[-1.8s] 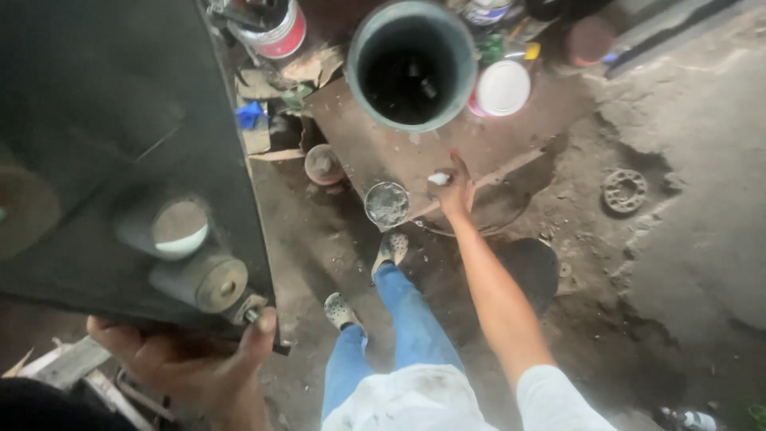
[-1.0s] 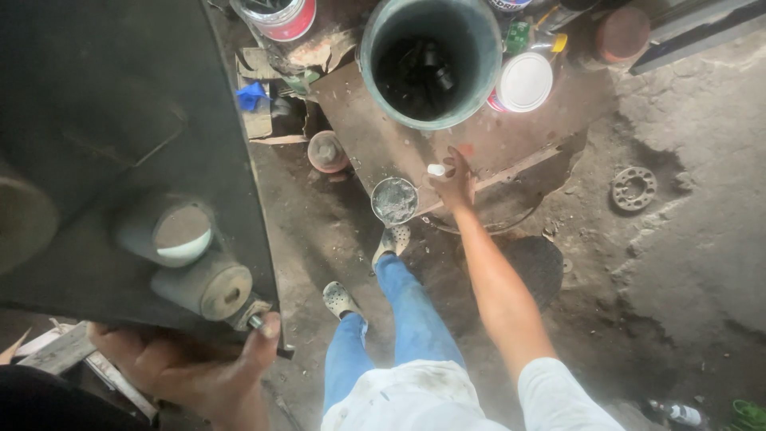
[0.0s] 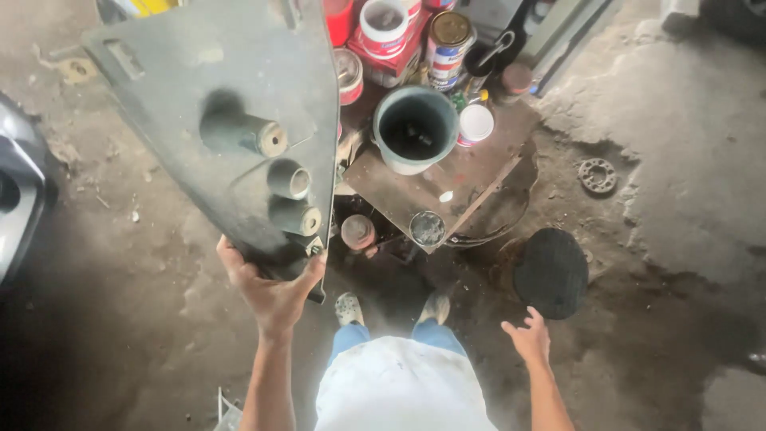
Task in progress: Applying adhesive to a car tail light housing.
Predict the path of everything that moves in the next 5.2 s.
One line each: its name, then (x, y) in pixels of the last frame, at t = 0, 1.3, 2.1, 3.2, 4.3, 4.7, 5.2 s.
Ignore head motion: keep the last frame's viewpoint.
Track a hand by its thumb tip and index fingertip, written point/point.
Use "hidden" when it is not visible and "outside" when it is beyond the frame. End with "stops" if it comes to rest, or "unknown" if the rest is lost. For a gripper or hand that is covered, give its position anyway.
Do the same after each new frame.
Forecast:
gray plastic tail light housing: (233, 126) (236, 144) (243, 144) (227, 133) (239, 127) (237, 157) (31, 293)
left hand: (319, 255)/(246, 224) (330, 274)/(253, 244) (336, 279)/(259, 248) (335, 274)/(254, 242) (322, 265)/(238, 236) (321, 259)/(235, 234) (147, 296)/(23, 326)
right hand: (504, 323)/(532, 306) (487, 351)/(497, 341) (474, 332)/(471, 318) unknown

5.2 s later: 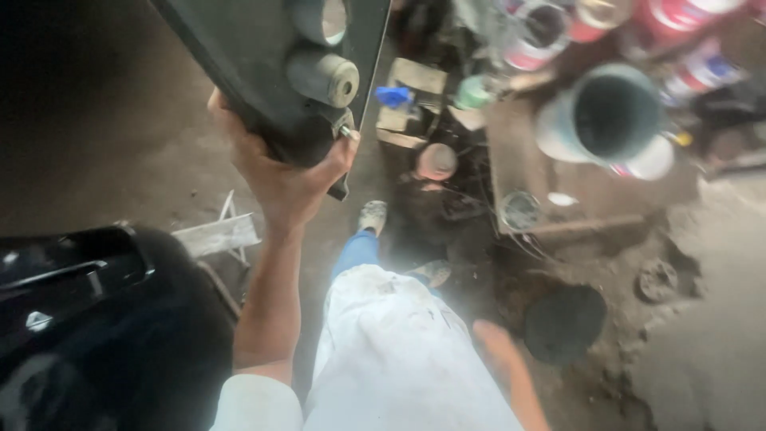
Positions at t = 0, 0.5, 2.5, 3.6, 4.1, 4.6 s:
gray plastic tail light housing: (281, 60) (181, 23) hidden outside outside outside
thin bent wire: hidden hidden hidden (640, 323) (669, 335) (676, 341)
left hand: (352, 143)/(258, 90) (274, 104)/(165, 58) unknown
right hand: (479, 320)/(480, 316) (471, 330)/(469, 327) outside (612, 339)/(655, 339) (645, 317)/(705, 349) (646, 324)/(707, 354)

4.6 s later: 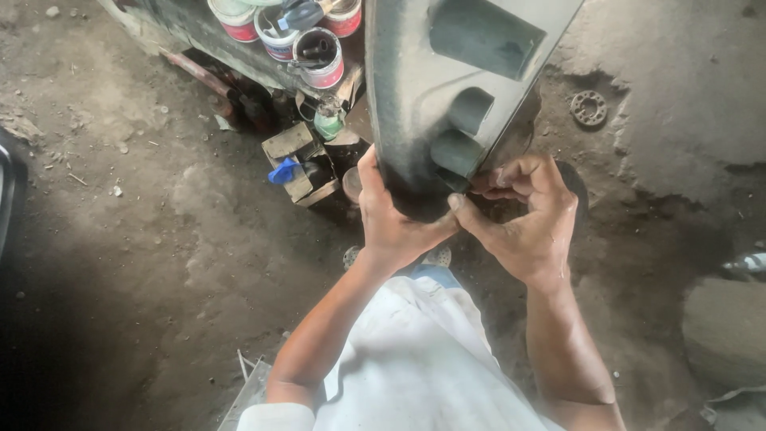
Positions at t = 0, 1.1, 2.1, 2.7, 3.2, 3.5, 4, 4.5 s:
gray plastic tail light housing: (449, 84) (453, 86) (465, 90) (448, 81) (422, 67) (423, 53) (435, 57) (436, 66)
left hand: (464, 201)/(392, 137) (468, 209)/(398, 137) (435, 184)/(398, 141) (427, 164)/(393, 135) (411, 149)/(380, 126) (409, 168)/(381, 141) (413, 184)/(387, 157) (422, 184)/(389, 161)
right hand: (457, 197)/(503, 177) (462, 195)/(500, 180) (467, 196)/(497, 172) (461, 186)/(487, 152) (455, 189)/(491, 145) (448, 200)/(495, 166) (452, 206)/(495, 175) (455, 210)/(498, 175)

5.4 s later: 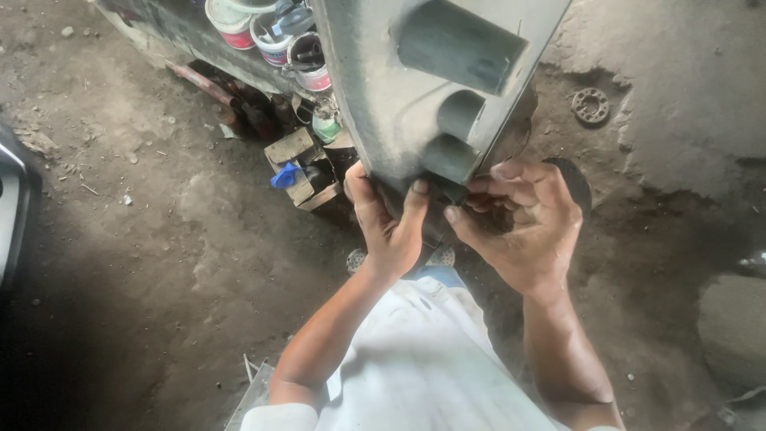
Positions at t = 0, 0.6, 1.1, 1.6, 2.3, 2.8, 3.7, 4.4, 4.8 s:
gray plastic tail light housing: (431, 84) (436, 82) (436, 81) (434, 80) (444, 80) (447, 80) (450, 34) (415, 55) (424, 50)
thin bent wire: (481, 200) (484, 199) (483, 197) (484, 198) (485, 201) (485, 200) (492, 200) (501, 205) (502, 200)
left hand: (418, 183)/(384, 161) (416, 185)/(390, 164) (418, 185)/(392, 164) (418, 184)/(392, 163) (418, 186)/(393, 162) (432, 182)/(395, 157) (434, 178)/(404, 163) (427, 181)/(395, 169) (457, 194)/(398, 165)

